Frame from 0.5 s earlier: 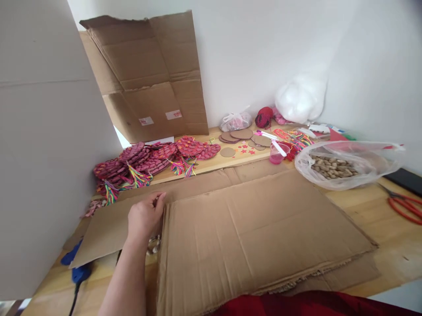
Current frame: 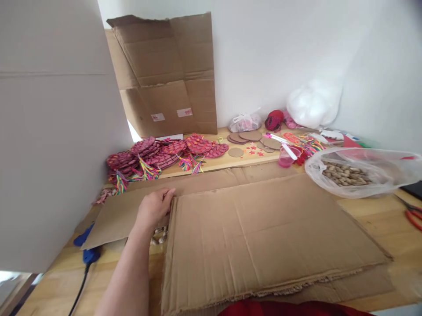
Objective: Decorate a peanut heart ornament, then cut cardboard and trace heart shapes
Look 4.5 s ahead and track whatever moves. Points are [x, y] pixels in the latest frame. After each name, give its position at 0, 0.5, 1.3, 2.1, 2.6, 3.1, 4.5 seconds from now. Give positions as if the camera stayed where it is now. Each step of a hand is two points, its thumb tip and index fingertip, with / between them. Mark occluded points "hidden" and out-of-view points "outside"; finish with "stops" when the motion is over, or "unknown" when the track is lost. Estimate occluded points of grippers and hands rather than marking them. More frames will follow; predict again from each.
cardboard heart template with white barcode label: [251, 135] [250, 135] [253, 131] [209, 208] [209, 210] [210, 224] [212, 222]
left hand: [175, 190]/[174, 199] [180, 194]/[174, 204] [183, 198]/[178, 202] [176, 198]/[181, 197] [179, 201]/[183, 198] stops

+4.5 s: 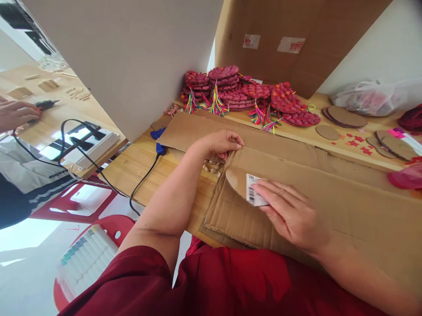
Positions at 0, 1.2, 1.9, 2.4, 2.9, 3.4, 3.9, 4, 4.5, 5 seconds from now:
cardboard heart template with white barcode label: [249, 185] [248, 199] [254, 209] [242, 212] stops
right hand: [264, 208]/[253, 188] [276, 181]/[260, 178] [254, 186]/[247, 182] [245, 199]/[237, 181] [245, 234]/[237, 199] [247, 236]/[240, 196] [248, 240]/[241, 195] [249, 238]/[244, 193] [250, 240]/[245, 197] [259, 228]/[244, 198]

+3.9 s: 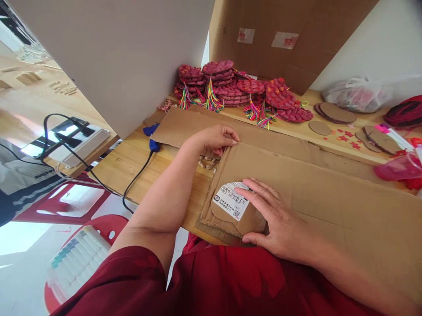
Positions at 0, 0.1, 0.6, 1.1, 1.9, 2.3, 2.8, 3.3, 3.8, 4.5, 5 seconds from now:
left hand: [235, 143]/[238, 144] [235, 143]/[238, 144] [235, 143]/[238, 143] [235, 144]/[238, 143] [234, 143]/[239, 143] [235, 143]/[239, 143] [246, 137]/[245, 139] [235, 218]/[244, 218] [234, 237]/[243, 217] [236, 231]/[246, 215] [228, 217]/[245, 213]
right hand: [244, 234]/[236, 190] [245, 232]/[239, 188] [245, 233]/[240, 192] [254, 221]/[239, 193] [241, 221]/[231, 192] [236, 222]/[225, 194] [234, 226]/[227, 190] [238, 223]/[235, 184] [259, 214]/[251, 192] [269, 199]/[257, 187] [267, 198]/[255, 187]

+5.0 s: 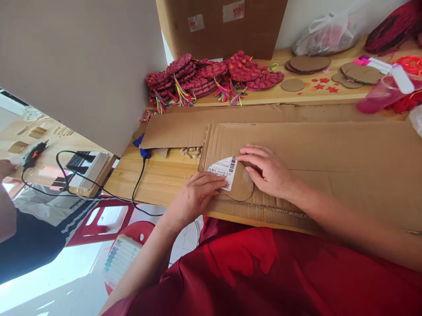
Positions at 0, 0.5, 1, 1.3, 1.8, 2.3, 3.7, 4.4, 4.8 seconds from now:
left hand: [217, 191]/[230, 183] [215, 190]/[227, 185] [212, 186]/[224, 184] [212, 186]/[224, 185] [211, 186]/[224, 184] [214, 185]/[230, 182] [192, 171]/[200, 157] [194, 177]/[197, 163] [204, 181]/[200, 163]
right hand: [249, 167]/[236, 160] [248, 166]/[236, 159] [248, 165]/[236, 159] [248, 165]/[236, 159] [249, 165]/[236, 159] [248, 166]/[235, 160] [239, 181]/[232, 171] stops

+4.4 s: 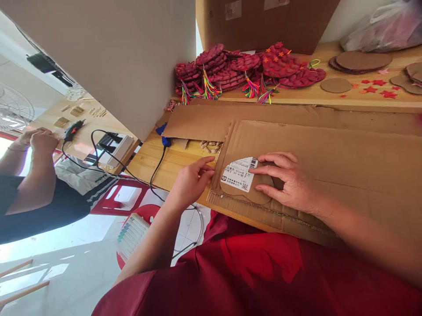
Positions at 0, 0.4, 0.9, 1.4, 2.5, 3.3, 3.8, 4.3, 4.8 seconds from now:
left hand: [212, 171]/[215, 158] [220, 177]/[218, 158] [226, 178]/[234, 170] [225, 185]/[234, 174] [233, 187]/[244, 178] [236, 193]/[243, 179] [235, 190]/[242, 178] [231, 179]/[235, 170] [232, 179]/[251, 178]

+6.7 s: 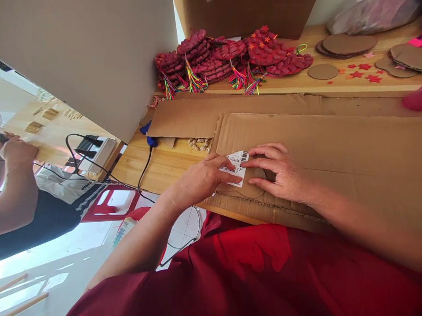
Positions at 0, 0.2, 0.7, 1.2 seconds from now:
left hand: [224, 177]/[241, 182] [227, 178]/[241, 181] [236, 188]/[248, 174] [245, 190]/[247, 173]
right hand: [249, 179]/[243, 167] [248, 180]/[243, 166] [252, 176]/[245, 164] [256, 172]/[246, 164]

